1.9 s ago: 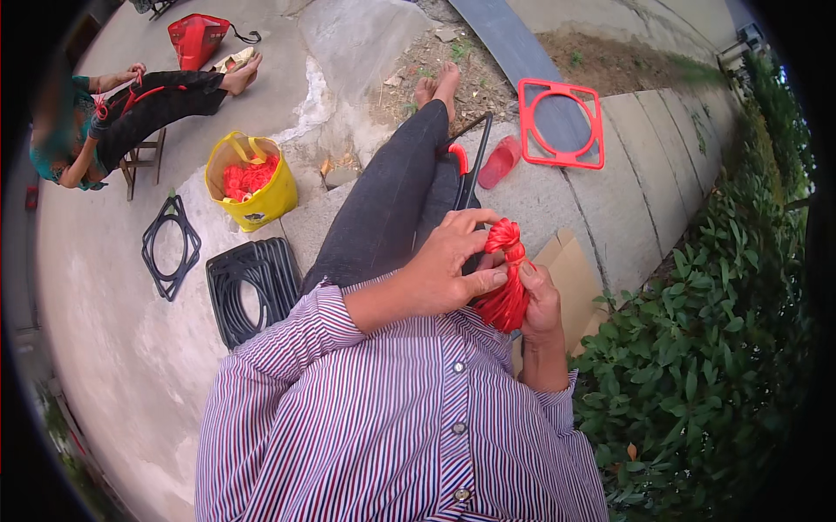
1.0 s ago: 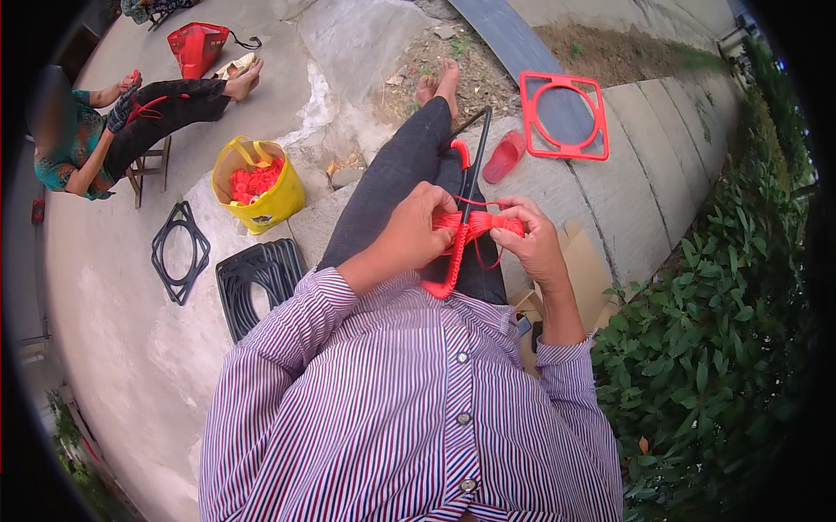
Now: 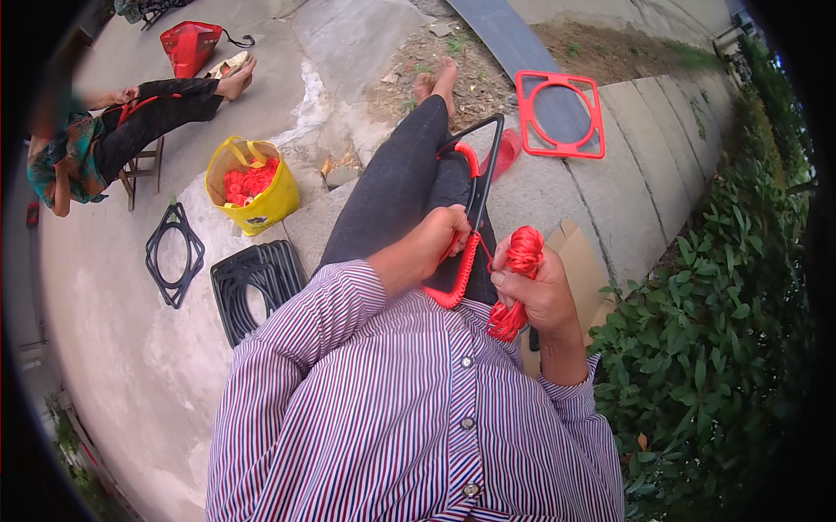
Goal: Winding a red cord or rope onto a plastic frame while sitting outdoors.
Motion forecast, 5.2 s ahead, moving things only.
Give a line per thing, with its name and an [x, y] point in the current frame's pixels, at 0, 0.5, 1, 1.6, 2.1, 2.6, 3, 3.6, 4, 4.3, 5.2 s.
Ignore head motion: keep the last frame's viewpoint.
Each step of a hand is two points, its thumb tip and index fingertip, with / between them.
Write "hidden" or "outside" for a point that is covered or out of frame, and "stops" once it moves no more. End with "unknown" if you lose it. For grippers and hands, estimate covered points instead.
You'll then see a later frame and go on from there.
red cord bundle: [517, 279] [524, 278] [484, 270] [565, 206] [499, 255] [540, 262] [521, 245] [417, 260] [515, 219] [664, 269] [628, 327]
black plastic frame partly wrapped in red cord: [465, 214] [456, 208] [456, 208] [456, 208] [458, 210] [455, 209] [470, 193] [460, 211] [457, 210] [460, 212] [466, 213]
left hand: [465, 229]/[479, 225] [464, 195]/[457, 184] [455, 231]/[445, 233] [454, 175]/[451, 174] [454, 225]/[461, 202] [461, 213]/[458, 213] [517, 249]/[521, 241] [406, 250]/[418, 241] [438, 210]/[439, 194] [459, 218]/[460, 220] [464, 227]/[476, 226]
right hand: [504, 270]/[510, 255] [529, 282]/[525, 253] [465, 261]/[462, 239] [607, 209]/[589, 185] [495, 231]/[490, 227] [541, 241]/[532, 237] [547, 244]/[503, 199] [471, 247]/[465, 239] [547, 218]/[543, 197] [689, 261]/[681, 248] [635, 323]/[650, 298]

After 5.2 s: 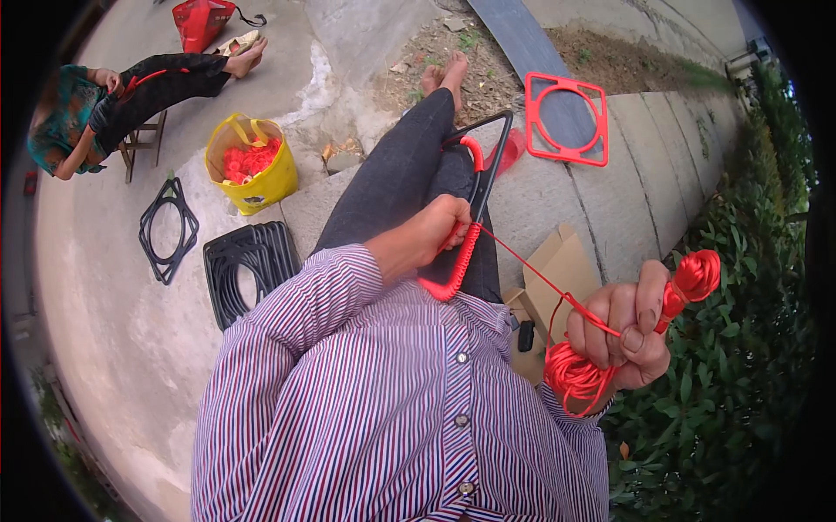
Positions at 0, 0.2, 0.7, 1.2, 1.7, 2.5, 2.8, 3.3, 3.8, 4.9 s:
red cord bundle: [627, 333] [645, 331] [462, 247] [516, 211] [542, 235] [593, 270] [498, 273] [438, 246] [456, 231] [648, 275]
black plastic frame partly wrapped in red cord: [466, 209] [463, 203] [460, 205] [460, 205] [460, 205] [458, 205] [475, 187] [460, 202] stops
left hand: [464, 223]/[475, 222] [467, 211]/[470, 197] [446, 228]/[429, 237] [471, 176]/[474, 191] [475, 198]/[471, 200] [458, 198]/[463, 200] [497, 246]/[509, 222] [425, 248]/[438, 233] [444, 228]/[449, 216] [462, 215]/[470, 207]
right hand: [634, 329]/[649, 306] [675, 336]/[671, 310] [466, 261]/[463, 240] [534, 231]/[543, 185] [561, 215]/[548, 208] [609, 255]/[602, 251] [517, 259]/[463, 262] [458, 244]/[456, 233] [478, 225]/[470, 237] [676, 276]/[672, 254]

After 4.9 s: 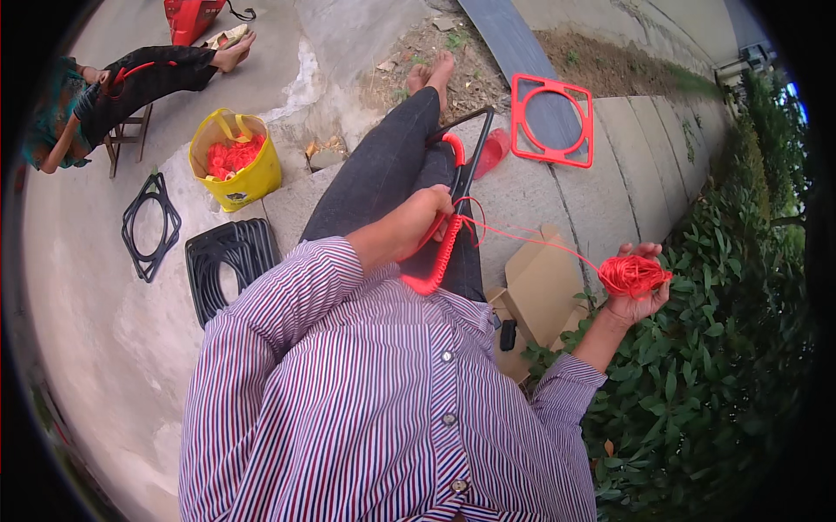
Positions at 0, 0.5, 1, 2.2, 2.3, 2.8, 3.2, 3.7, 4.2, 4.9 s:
red cord bundle: [634, 275] [517, 262] [575, 304] [648, 280] [620, 280] [546, 241] [539, 289] [493, 256] [403, 233] [553, 225]
left hand: [448, 212]/[456, 205] [445, 235]/[458, 224] [444, 223]/[454, 199] [447, 208]/[447, 215] [445, 214]/[445, 210] [433, 232]/[450, 217] [440, 214]/[439, 215] [491, 274]/[494, 259] [381, 232]/[387, 219] [430, 214]/[438, 201]
right hand: [662, 277]/[658, 256] [505, 249]/[513, 241] [599, 320]/[591, 274] [677, 258]/[665, 240] [649, 253]/[640, 242] [540, 218]/[545, 225] [541, 265]/[541, 270] [508, 249]/[483, 205] [501, 227]/[492, 224] [590, 243]/[582, 232]

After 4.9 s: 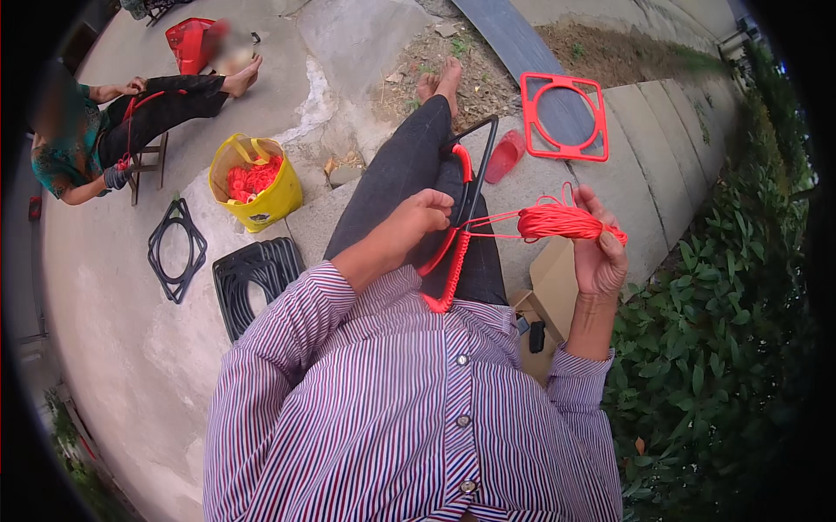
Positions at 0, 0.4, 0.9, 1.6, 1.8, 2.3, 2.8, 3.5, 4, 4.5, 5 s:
red cord bundle: [567, 223] [595, 262] [527, 280] [498, 264] [479, 259] [451, 235] [636, 235] [547, 256] [557, 283] [550, 284] [466, 271]
black plastic frame partly wrapped in red cord: [457, 215] [460, 217] [461, 215] [455, 213] [455, 213] [455, 213] [455, 213] [459, 217] [466, 221] [448, 151] [346, 227]
left hand: [446, 223]/[452, 209] [460, 235]/[467, 229] [462, 235]/[457, 231] [442, 216]/[435, 216] [450, 227]/[442, 237] [431, 207]/[423, 210] [449, 218]/[455, 197] [459, 229]/[455, 231] [480, 267]/[480, 248] [524, 253]/[509, 220] [435, 255]/[427, 249]
right hand: [604, 239]/[597, 228] [603, 247]/[605, 240] [520, 275]/[525, 259] [502, 280]/[497, 259] [476, 274]/[475, 249] [472, 240]/[479, 210] [654, 231]/[646, 212] [536, 239]/[543, 252] [561, 252]/[551, 248] [560, 256]/[544, 260] [450, 249]/[436, 254]

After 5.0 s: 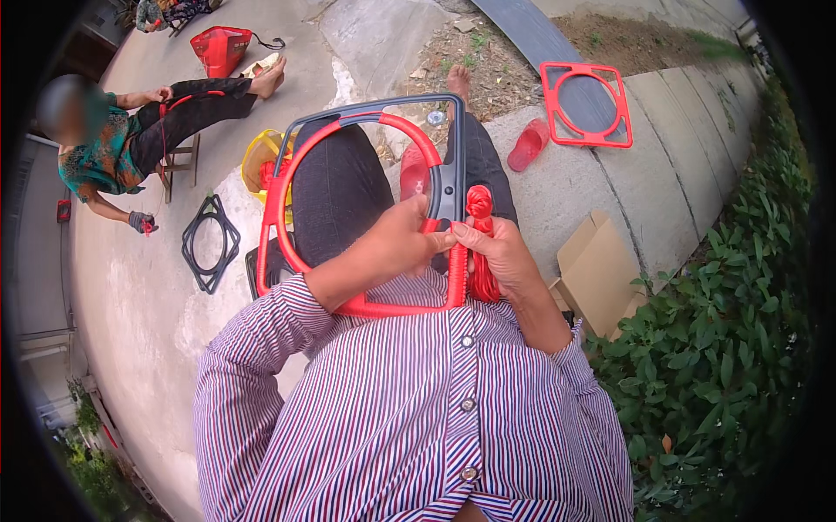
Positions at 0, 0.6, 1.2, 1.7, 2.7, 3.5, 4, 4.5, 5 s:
red cord bundle: [482, 245] [475, 265] [498, 242] [476, 182] [489, 227] [540, 215] [537, 235] [579, 246] [502, 282]
black plastic frame partly wrapped in red cord: [366, 205] [349, 211] [359, 204] stops
left hand: [452, 231]/[445, 225] [422, 214]/[422, 221] [430, 220]/[431, 229] [401, 199]/[416, 214] [406, 242]/[416, 193] [460, 243]/[450, 240] [456, 240]/[447, 240] [435, 224]/[437, 236] [416, 243]/[422, 219]
right hand: [466, 223]/[454, 230] [452, 254]/[447, 263] [491, 215]/[489, 220] [465, 215]/[453, 185] [511, 230]/[512, 219] [592, 173]/[567, 170] [531, 217]/[533, 213] [582, 221]/[584, 216] [506, 280]/[492, 254]

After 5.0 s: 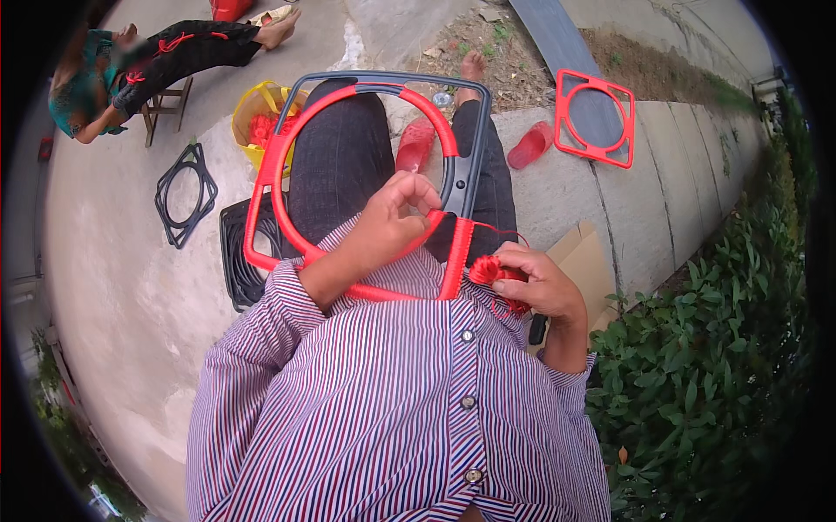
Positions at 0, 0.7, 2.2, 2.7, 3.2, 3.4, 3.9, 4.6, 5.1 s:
red cord bundle: [500, 279] [428, 220] [493, 257] [535, 262] [557, 271] [553, 267] [507, 244] [507, 237] [512, 234]
black plastic frame partly wrapped in red cord: [368, 180] [368, 180] [370, 173] [351, 177] [353, 178] [353, 177] [355, 171] [340, 183] [348, 186]
left hand: [421, 226]/[431, 202] [414, 217]/[408, 211] [459, 212]/[449, 215] [439, 197]/[434, 207] [438, 214]/[441, 221] [435, 217]/[441, 224] [443, 220]/[439, 232] [440, 224]/[421, 246] [441, 220]/[432, 236]
right hand: [505, 279]/[494, 250] [449, 225]/[448, 197] [481, 240]/[479, 238] [529, 248]/[536, 252] [549, 255]/[552, 258] [548, 252]/[550, 257] [494, 233]/[498, 239] [494, 224]/[498, 229] [506, 219]/[508, 225]

